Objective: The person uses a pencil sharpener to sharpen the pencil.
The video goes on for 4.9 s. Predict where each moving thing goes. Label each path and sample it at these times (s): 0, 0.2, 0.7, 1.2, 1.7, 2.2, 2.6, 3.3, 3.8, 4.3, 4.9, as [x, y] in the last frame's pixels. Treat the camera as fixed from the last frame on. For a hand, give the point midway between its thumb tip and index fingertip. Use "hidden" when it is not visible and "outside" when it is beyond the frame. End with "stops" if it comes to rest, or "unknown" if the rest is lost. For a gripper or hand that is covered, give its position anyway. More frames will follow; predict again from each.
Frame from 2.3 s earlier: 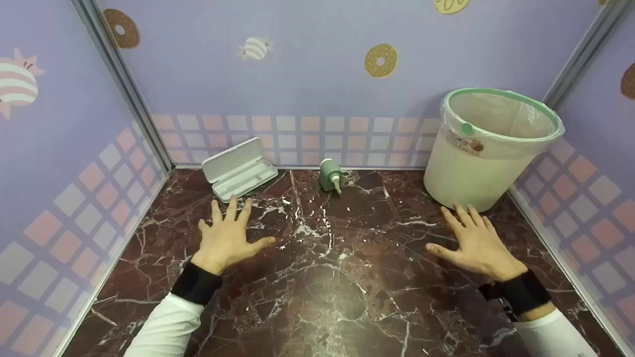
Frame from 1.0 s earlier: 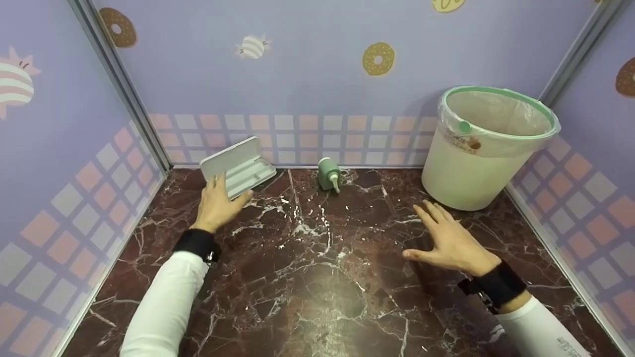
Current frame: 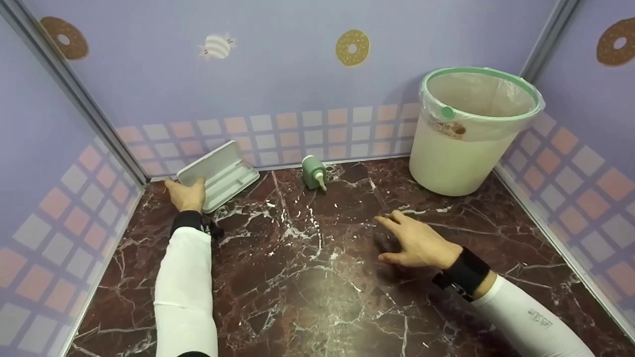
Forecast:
white hinged pencil case: [220, 178] [220, 177] [224, 181] [228, 181] [229, 184] [227, 188] [230, 186] [277, 203] [309, 218] [331, 231] [341, 240]
green pencil: hidden hidden hidden [233, 196] [233, 196] [233, 196] [238, 193] [283, 212] [315, 226] [331, 240] [338, 248]
left hand: [181, 174] [184, 172] [187, 184] [196, 183] [196, 189] [193, 188] [193, 184] [236, 196] [273, 202] [296, 210] [308, 217]
right hand: [372, 234] [369, 235] [368, 238] [365, 246] [361, 253] [362, 255] [359, 256] [353, 245] [351, 234] [348, 233] [357, 241]

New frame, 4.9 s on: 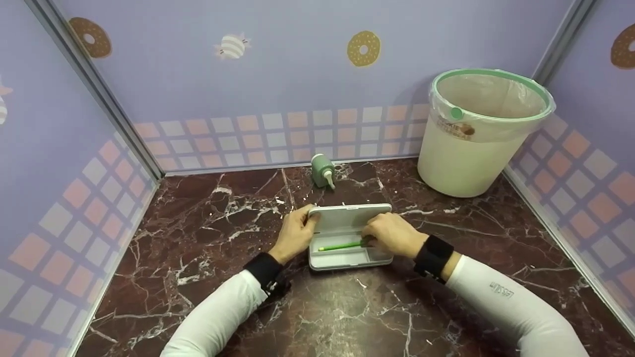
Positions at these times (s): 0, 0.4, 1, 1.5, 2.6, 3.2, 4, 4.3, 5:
white hinged pencil case: [348, 237] [344, 239] [332, 232] [323, 225] stops
green pencil: [345, 245] [343, 248] [332, 241] [328, 236] [335, 236] [337, 237] [334, 237] stops
left hand: [316, 213] [311, 217] [296, 214] [287, 207] [333, 220] [336, 235] [327, 237] stops
right hand: [364, 239] [367, 241] [353, 234] [349, 231] [352, 231] [349, 231] [350, 188] [340, 174] [328, 161]

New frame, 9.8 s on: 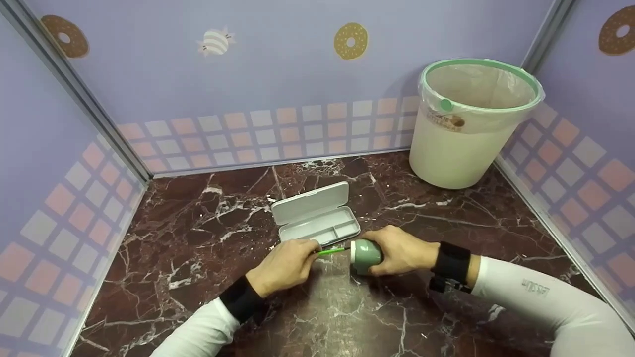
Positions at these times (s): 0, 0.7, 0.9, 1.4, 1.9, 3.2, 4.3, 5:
green pencil: [320, 253] [319, 252] [319, 252] [320, 258] [327, 255] [334, 255] hidden [305, 251]
left hand: [314, 253] [312, 253] [312, 254] [314, 258] [322, 256] [325, 256] [347, 239] [368, 255]
right hand: [361, 253] [345, 251] [344, 250] [344, 250] [343, 251] [343, 253] [367, 245] [381, 271]

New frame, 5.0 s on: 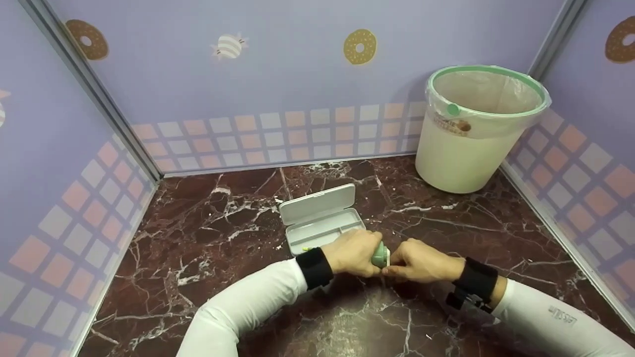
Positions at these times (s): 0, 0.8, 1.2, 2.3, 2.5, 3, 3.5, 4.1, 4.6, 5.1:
right hand: [387, 272] [399, 262] [397, 250] [391, 258] [391, 259] [390, 268] [394, 268] [399, 251] [395, 248] [392, 257]

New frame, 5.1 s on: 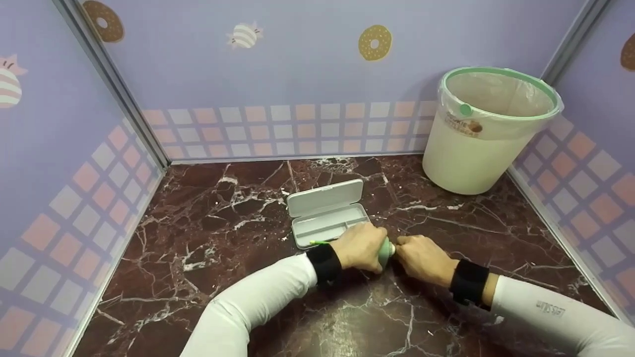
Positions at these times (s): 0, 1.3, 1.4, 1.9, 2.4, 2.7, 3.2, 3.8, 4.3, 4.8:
right hand: [397, 253] [401, 265] [403, 259] [403, 237] [398, 248] [397, 252] [393, 265] [400, 259] [400, 241] [396, 254]

